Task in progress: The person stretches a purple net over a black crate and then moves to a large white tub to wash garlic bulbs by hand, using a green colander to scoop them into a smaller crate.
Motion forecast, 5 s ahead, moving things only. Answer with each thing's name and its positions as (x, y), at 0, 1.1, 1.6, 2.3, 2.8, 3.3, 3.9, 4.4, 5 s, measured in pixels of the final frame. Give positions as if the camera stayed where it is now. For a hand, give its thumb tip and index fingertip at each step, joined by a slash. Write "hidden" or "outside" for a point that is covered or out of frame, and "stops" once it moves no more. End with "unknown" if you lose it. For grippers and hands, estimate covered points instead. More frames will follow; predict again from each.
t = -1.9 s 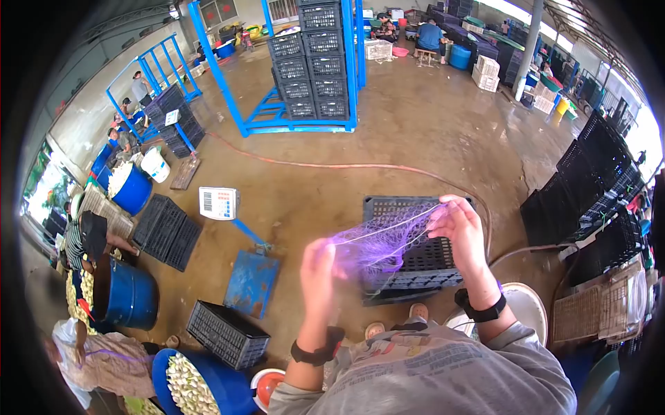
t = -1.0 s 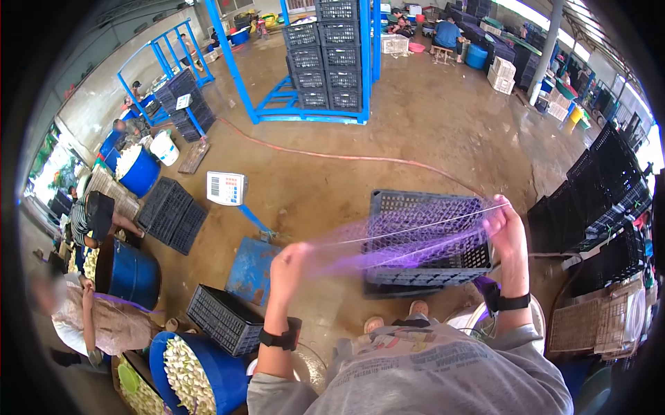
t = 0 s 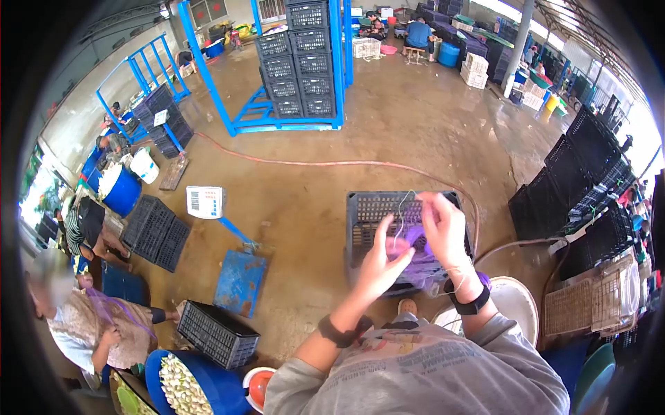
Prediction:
purple mesh net: (416, 254) (416, 235) (410, 229) (418, 222) (404, 206) (408, 213) (416, 224) (417, 232) (408, 245)
left hand: (408, 254)/(395, 226) (303, 249)/(305, 244) (297, 229)/(298, 230) (315, 208)/(313, 215) (325, 186)/(318, 194) (364, 220)/(365, 230) (353, 257)/(357, 259) (345, 261)/(348, 265) (330, 269)/(329, 266)
right hand: (430, 204)/(425, 196) (536, 192)/(534, 189) (543, 192)/(541, 194) (510, 204)/(510, 209) (473, 183)/(474, 189) (474, 220)/(473, 226) (481, 242)/(480, 246) (482, 247)/(480, 252) (477, 248)/(474, 251)

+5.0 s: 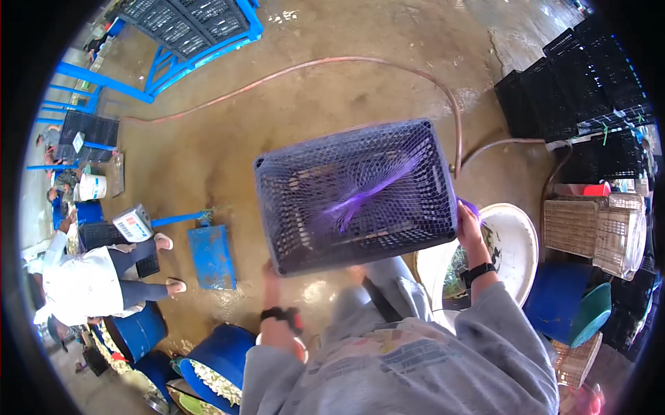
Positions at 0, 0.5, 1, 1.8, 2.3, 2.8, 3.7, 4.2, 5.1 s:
left hand: (269, 258)/(268, 251) (271, 222)/(258, 214) (283, 268)/(281, 262) (250, 212)/(252, 206) (252, 168)/(258, 171) (255, 224)/(253, 217) (279, 240)/(266, 242) (280, 239)/(265, 240) (304, 279)/(307, 273)
right hand: (459, 202)/(454, 207) (464, 219)/(462, 224) (436, 173)/(440, 164) (433, 163)/(444, 157) (434, 163)/(445, 158) (468, 142)/(462, 140) (437, 151)/(431, 154) (467, 212)/(465, 214) (450, 218)/(443, 215)

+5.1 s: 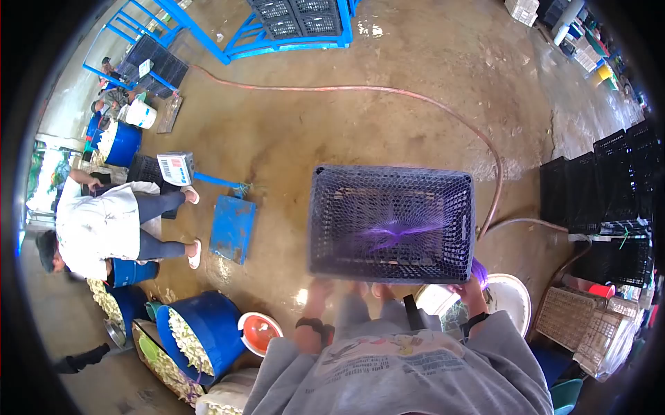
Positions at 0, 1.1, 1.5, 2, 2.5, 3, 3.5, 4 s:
purple mesh net: (395, 230) (395, 231) (394, 230) (384, 239) (369, 255) (291, 356) outside (316, 397)
black plastic crate: (392, 224) (392, 219) (392, 218) (388, 223) (376, 233) (287, 330) (303, 399) (322, 384)
left hand: (321, 279)/(324, 275) (328, 276)/(329, 278) (295, 249)/(297, 250) (309, 246)/(304, 239) (299, 271)/(296, 264) (284, 394)/(286, 389) outside outside/(347, 414)
right hand: (462, 272)/(457, 267) (465, 274)/(460, 268) (470, 276)/(464, 275) (469, 246)/(461, 245) (428, 232)/(431, 224) (301, 331)/(300, 314) (268, 401)/(263, 398) (294, 385)/(289, 382)

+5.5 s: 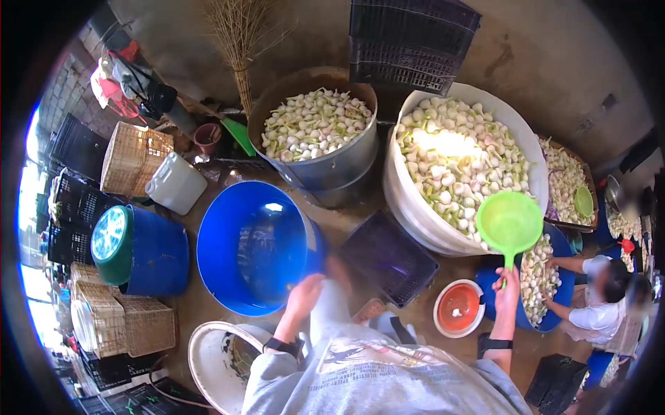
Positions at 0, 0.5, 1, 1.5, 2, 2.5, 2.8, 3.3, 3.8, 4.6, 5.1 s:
green colander with handle: (509, 223) (521, 241) (445, 137) (356, 91) (340, 132) (340, 149) (334, 145) (334, 129) (375, 136) (449, 291) (444, 297)
scoop of garlic bulbs: hidden hidden hidden hidden hidden hidden (326, 163) (330, 142) (371, 144) (437, 299) (393, 263)
left hand: (318, 285)/(320, 275) (345, 293)/(346, 281) (359, 216)/(350, 190) (326, 107)/(325, 105) (272, 137)/(264, 142) (282, 128)/(282, 138) (286, 119)/(284, 127) (290, 99)/(287, 104) (330, 82)/(327, 82) (442, 236)/(449, 225) (371, 222)/(372, 223)
right hand: (507, 267)/(507, 261) (512, 286)/(513, 280) (449, 248)/(445, 226) (358, 92)/(361, 86) (334, 116)/(338, 101) (325, 134)/(326, 134) (322, 128)/(319, 129) (325, 115)/(325, 113) (367, 132)/(370, 124) (442, 295)/(453, 289) (434, 300)/(458, 296)

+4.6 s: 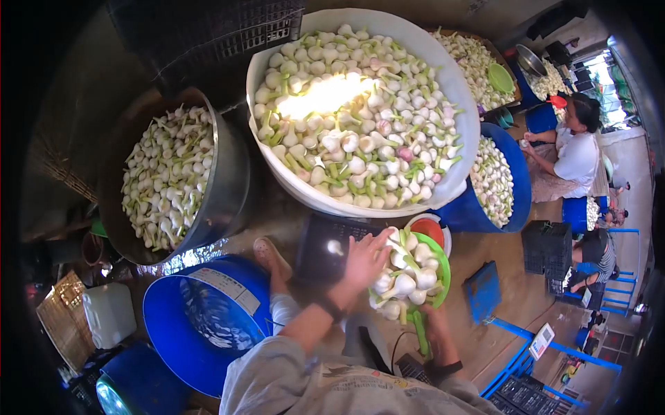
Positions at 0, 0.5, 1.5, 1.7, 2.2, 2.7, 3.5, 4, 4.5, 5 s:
black plastic crate: (335, 252) (335, 252) (335, 252) (335, 252) (335, 252) (335, 252) (335, 252) (335, 252) (335, 252) (350, 249)
green colander with handle: (418, 274) (410, 267) (157, 154) (173, 158) (163, 179) (153, 162) (354, 234) (423, 288) (406, 287) (379, 264)
scoop of garlic bulbs: (405, 274) (337, 252) (337, 252) (337, 252) (337, 252) (337, 252) (337, 252) hidden hidden hidden
scoop of garlic bulbs: hidden hidden hidden hidden (181, 198) (169, 164) (354, 226) (376, 264) (353, 248) hidden
left hand: (388, 250)/(388, 231) (292, 255)/(293, 254) (135, 212)/(133, 220) (137, 207)/(140, 211) (143, 203)/(151, 201) (122, 171)/(121, 173) (308, 211)/(292, 192) (348, 259)/(335, 250) (307, 261)/(303, 255) (294, 244)/(291, 242)
right hand: (419, 307)/(426, 287) (407, 291)/(431, 276) (174, 156)/(165, 135) (186, 160)/(182, 142) (160, 180)/(160, 180) (159, 167)/(160, 157) (381, 273)/(377, 246) (426, 295)/(441, 286) (419, 310)/(422, 301) (393, 273)/(396, 261)

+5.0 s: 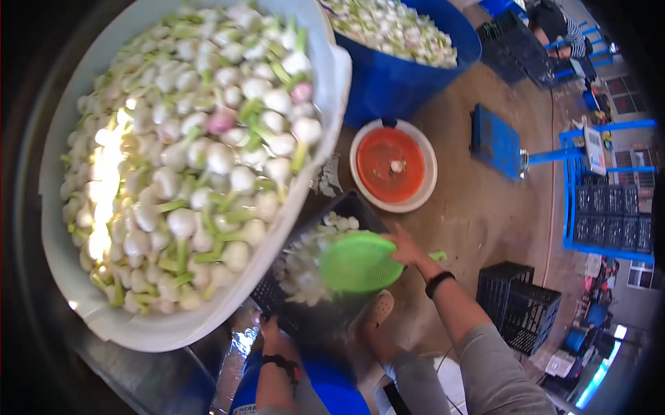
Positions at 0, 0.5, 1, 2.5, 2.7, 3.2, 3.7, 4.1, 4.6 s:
black plastic crate: (317, 272) (355, 277) (397, 231) stops
green colander with handle: (362, 262) (394, 262) (432, 261) (208, 162) (206, 161) (197, 152) (177, 133) (190, 147) (190, 147)
left hand: (270, 316)/(266, 313) (289, 312)/(282, 306) (338, 283)/(335, 269) (100, 163)/(105, 167) (93, 149)/(97, 146) (109, 116)/(114, 111) (182, 47)/(186, 29) (145, 65)/(146, 67) (147, 67)/(153, 56)
right hand: (388, 255)/(379, 236) (427, 268)/(424, 248) (461, 285)/(463, 262) (202, 175)/(210, 160) (200, 174)/(213, 159) (193, 167)/(202, 135) (175, 168)/(200, 127) (243, 73)/(266, 31) (330, 60)/(346, 52)

